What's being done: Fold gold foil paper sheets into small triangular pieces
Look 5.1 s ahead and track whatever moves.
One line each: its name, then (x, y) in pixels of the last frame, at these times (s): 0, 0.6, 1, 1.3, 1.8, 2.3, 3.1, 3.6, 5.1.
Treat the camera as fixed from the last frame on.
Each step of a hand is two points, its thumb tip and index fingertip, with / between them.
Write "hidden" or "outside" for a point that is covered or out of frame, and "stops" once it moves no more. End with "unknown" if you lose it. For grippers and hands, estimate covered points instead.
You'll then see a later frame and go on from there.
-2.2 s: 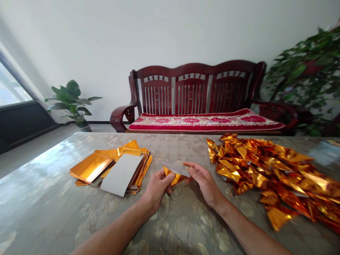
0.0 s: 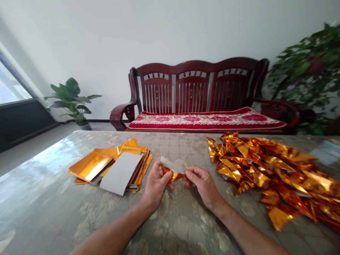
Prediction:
partly folded gold foil paper with grey backing: (174, 172) (175, 174) (171, 170) (175, 170) (181, 177) (181, 179) (180, 185) stops
left hand: (174, 171)/(169, 164) (175, 173)/(174, 167) (171, 169)/(170, 162) (177, 173)/(177, 168) (176, 179)/(171, 163) (174, 183)/(173, 163) (173, 178)/(177, 175) (170, 173)/(172, 175) (174, 172)/(171, 172)
right hand: (185, 171)/(185, 178) (187, 169)/(186, 174) (180, 175)/(186, 168) (179, 174)/(184, 162) (187, 175)/(179, 167) (186, 173)/(183, 162) (185, 173)/(183, 171) (185, 174)/(181, 175) (186, 175)/(181, 175)

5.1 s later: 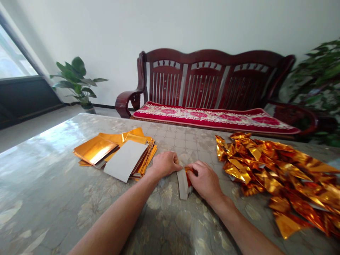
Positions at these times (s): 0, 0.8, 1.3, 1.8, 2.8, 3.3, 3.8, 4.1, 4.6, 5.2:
partly folded gold foil paper with grey backing: (185, 182) (184, 182) (184, 182) (183, 182) (182, 183) (182, 183) (182, 183) (183, 181) stops
left hand: (179, 166)/(176, 165) (178, 166)/(177, 166) (178, 166)/(177, 166) (178, 165)/(177, 166) (179, 164)/(176, 164) (180, 165)/(176, 165) (180, 169)/(177, 174) (183, 198)/(183, 191) (172, 177)/(170, 175) (178, 195)/(184, 191)
right hand: (191, 170)/(186, 169) (191, 171)/(184, 168) (191, 171)/(183, 168) (190, 172)/(183, 170) (189, 179)/(184, 177) (195, 176)/(184, 174) (192, 175)/(185, 176) (194, 177)/(184, 177) (186, 177)/(185, 179) (188, 175)/(185, 165)

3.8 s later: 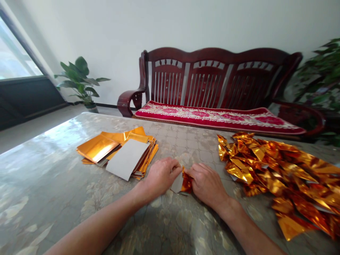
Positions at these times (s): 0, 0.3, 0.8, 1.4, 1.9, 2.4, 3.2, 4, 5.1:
left hand: (180, 169)/(178, 174) (183, 197)/(184, 190) (173, 176)/(170, 174) (179, 194)/(184, 190) (178, 180)/(181, 173) (178, 179)/(177, 180) (185, 186)/(181, 177) (181, 182)/(179, 181) (182, 180)/(182, 182)
right hand: (193, 175)/(185, 176) (195, 176)/(185, 176) (187, 176)/(186, 179) (189, 174)/(186, 164) (189, 177)/(192, 177) (190, 179)/(191, 181) (191, 181)/(193, 181) (190, 180)/(188, 170) (189, 181)/(190, 178)

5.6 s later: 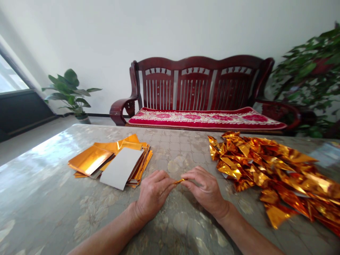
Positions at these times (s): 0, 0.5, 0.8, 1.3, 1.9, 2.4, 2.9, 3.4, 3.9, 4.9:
partly folded gold foil paper with grey backing: (178, 181) (178, 182) (175, 176) (177, 173) (173, 193) (175, 184) (176, 184) (175, 183) (174, 180) (177, 180)
left hand: (175, 183)/(177, 184) (174, 183)/(178, 184) (170, 177)/(174, 175) (175, 183)/(180, 176) (174, 180)/(173, 182) (171, 174)/(168, 177) (172, 173)/(171, 170) (169, 174)/(165, 177) (170, 180)/(177, 175) (177, 189)/(176, 190)
right hand: (182, 180)/(182, 179) (182, 179)/(182, 182) (181, 179)/(184, 183) (178, 178)/(180, 181) (178, 182)/(181, 188) (178, 179)/(178, 184) (180, 176)/(175, 178) (179, 179)/(175, 178) (179, 179)/(179, 167) (188, 174)/(188, 176)

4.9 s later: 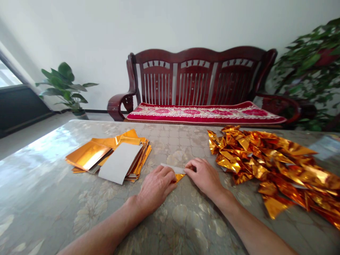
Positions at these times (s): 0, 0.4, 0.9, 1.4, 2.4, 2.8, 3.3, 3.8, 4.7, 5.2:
partly folded gold foil paper with grey backing: (176, 174) (178, 177) (175, 179) (177, 180) (177, 188) (176, 188) (175, 188) (177, 188) (174, 188) (174, 187)
left hand: (177, 183)/(175, 184) (173, 183)/(181, 182) (166, 180)/(171, 176) (166, 170)/(167, 163) (170, 171)/(172, 173) (168, 171)/(169, 174) (168, 170)/(169, 174) (171, 171)/(173, 174) stops
right hand: (188, 168)/(187, 170) (183, 172)/(183, 173) (182, 172)/(179, 170) (185, 169)/(179, 170) (180, 171)/(176, 172) (180, 172)/(175, 173) (179, 172)/(173, 173) (178, 170)/(178, 173) (180, 170)/(176, 173) (178, 172)/(175, 173)

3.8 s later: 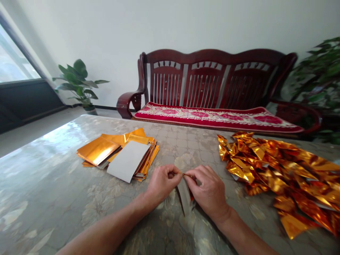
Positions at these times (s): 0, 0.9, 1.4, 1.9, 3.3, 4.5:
partly folded gold foil paper with grey backing: (185, 193) (183, 193) (182, 192) (182, 191) (182, 194) (184, 183)
left hand: (180, 175)/(181, 178) (182, 175)/(182, 179) (182, 173)/(182, 179) (184, 172)/(180, 176) (181, 180)/(181, 181) (184, 171)/(180, 168)

